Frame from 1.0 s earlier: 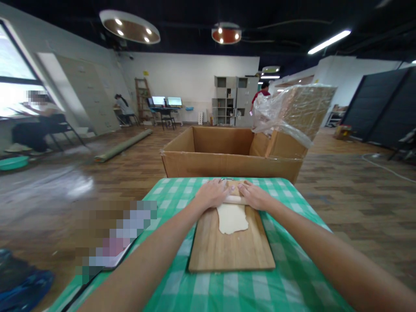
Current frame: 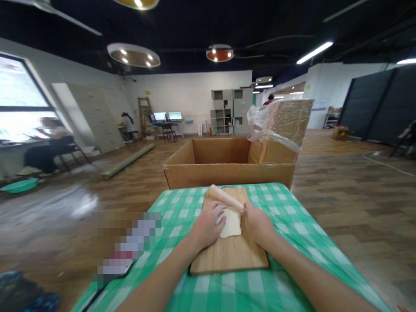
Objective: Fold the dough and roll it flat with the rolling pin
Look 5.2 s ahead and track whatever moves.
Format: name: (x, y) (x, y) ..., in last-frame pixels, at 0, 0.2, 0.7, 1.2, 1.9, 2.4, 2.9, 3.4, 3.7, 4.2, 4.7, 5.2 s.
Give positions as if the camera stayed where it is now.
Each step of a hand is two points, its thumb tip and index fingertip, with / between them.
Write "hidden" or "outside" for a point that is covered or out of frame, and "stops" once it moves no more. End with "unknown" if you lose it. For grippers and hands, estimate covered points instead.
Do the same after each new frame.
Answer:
flat white dough: (229, 224) (230, 221) (233, 233) (229, 241) stops
wooden rolling pin: (229, 200) (240, 190) (245, 185) (233, 198) (230, 226) (232, 222) (230, 228) (230, 225) (232, 222) (232, 217) (232, 216) (229, 215)
left hand: (224, 216)/(228, 209) (228, 218)/(228, 206) (228, 226)/(224, 228) (204, 203)/(204, 207) (224, 213)/(223, 203) (226, 210)/(226, 208) (223, 221)/(219, 206) (226, 212)/(224, 204) (225, 210)/(225, 207) (226, 204)/(226, 200) (226, 200)/(224, 195) (220, 200)/(218, 200)
right hand: (245, 211)/(245, 213) (253, 205)/(251, 203) (254, 205)/(252, 199) (244, 213)/(246, 213) (239, 223)/(237, 217) (244, 219)/(240, 215) (235, 229)/(241, 215) (240, 221)/(237, 217) (242, 218)/(238, 214) (244, 214)/(241, 211) (242, 211)/(240, 209) (239, 209)/(242, 208)

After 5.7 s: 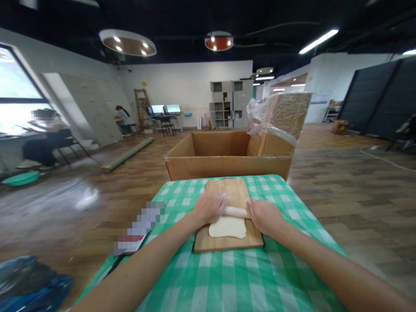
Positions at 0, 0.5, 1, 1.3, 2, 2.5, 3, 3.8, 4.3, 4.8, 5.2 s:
wooden rolling pin: (235, 211) (235, 208) (234, 212) (234, 211) (233, 209) (230, 214) (229, 205) (229, 206) (231, 209) (237, 188) (238, 187)
left hand: (226, 200)/(222, 205) (227, 197)/(228, 193) (227, 204)/(228, 193) (229, 200)/(231, 193) (225, 200)/(227, 197) (225, 214)/(218, 202) (226, 200)/(225, 192) (223, 203)/(222, 195) (224, 206)/(221, 195) (214, 208)/(214, 199) (229, 223)/(217, 212)
right hand: (249, 204)/(252, 210) (250, 203)/(250, 203) (244, 211)/(248, 199) (247, 209)/(245, 206) (245, 209)/(246, 199) (237, 216)/(239, 200) (238, 201)/(234, 197) (233, 202)/(234, 195) (234, 210)/(236, 196) (248, 198)/(252, 201) (248, 199)/(251, 201)

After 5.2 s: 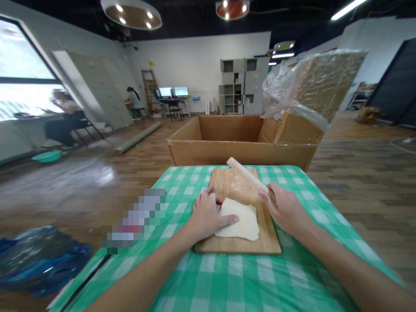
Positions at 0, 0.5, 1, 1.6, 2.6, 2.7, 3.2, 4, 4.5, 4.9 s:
flat white dough: (238, 219) (236, 222) (235, 223) (231, 215) stops
wooden rolling pin: (250, 178) (252, 178) (253, 179) (246, 192) (240, 197) (240, 197) (240, 207) (238, 197) (244, 202) (235, 194)
left hand: (237, 219)/(223, 204) (231, 204)/(228, 190) (224, 211)/(222, 206) (216, 197)/(211, 207) (226, 185)/(228, 186) (226, 183)/(229, 183) (226, 198)/(227, 189) (221, 189)/(224, 185) (221, 196)/(222, 187) (223, 186)/(225, 185)
right hand: (262, 193)/(265, 196) (263, 193)/(267, 196) (264, 193)/(268, 197) (259, 202)/(264, 206) (256, 192)/(249, 187) (255, 192)/(249, 188) (247, 204)/(249, 192) (245, 191)/(240, 185) (238, 198)/(241, 189) unknown

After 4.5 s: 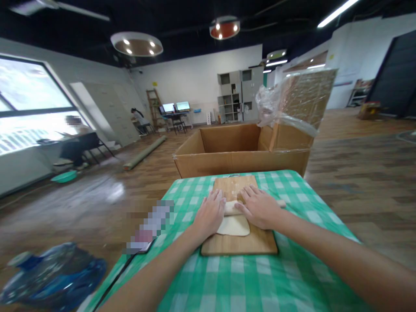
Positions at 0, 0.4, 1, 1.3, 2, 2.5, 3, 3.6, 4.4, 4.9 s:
wooden rolling pin: (244, 208) (237, 201) (239, 209) (241, 211) (235, 199) (237, 204) (236, 198) (236, 204) (225, 213) (228, 205)
left hand: (223, 203)/(224, 195) (225, 194)/(227, 193) (216, 202)/(219, 201) (212, 203)/(213, 194) (218, 194)/(218, 192) (216, 200)/(217, 201) (218, 196)/(217, 196) (216, 200)/(218, 196) (217, 206)/(219, 196) (223, 196)/(226, 192)

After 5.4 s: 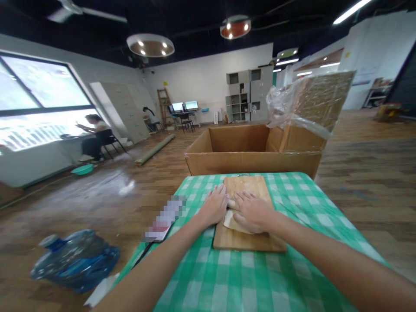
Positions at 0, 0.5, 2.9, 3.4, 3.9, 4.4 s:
flat white dough: (233, 221) (233, 221) (234, 209) (230, 206) (235, 209) (237, 198)
wooden rolling pin: (235, 205) (244, 197) (279, 215) (271, 222) stops
left hand: (226, 199)/(228, 190) (213, 187)/(214, 180) (234, 199)/(239, 203) (232, 196)/(235, 197) (230, 194)/(235, 204) (233, 204)/(238, 200)
right hand: (233, 216)/(233, 198) (245, 202)/(244, 198) (267, 192)/(274, 197) (246, 201)/(251, 206) (242, 197)/(246, 205) (248, 181)/(244, 193)

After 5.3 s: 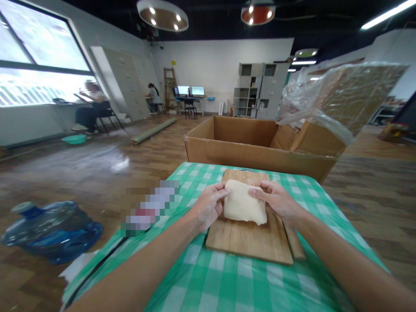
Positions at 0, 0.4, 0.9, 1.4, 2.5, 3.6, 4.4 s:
flat white dough: (244, 203) (239, 198) (240, 200) (245, 207) (246, 218) (250, 214) (251, 209)
left hand: (235, 189)/(239, 187) (231, 183)/(233, 181) (240, 192)/(242, 191) (240, 193)/(243, 199) (242, 195)/(244, 207) (241, 197)/(236, 211) (240, 194)/(240, 199)
right hand: (249, 191)/(248, 193) (251, 193)/(250, 198) (247, 197)/(244, 198) (245, 197)/(242, 205) (244, 193)/(246, 207) (244, 195)/(246, 204) (245, 195)/(247, 198)

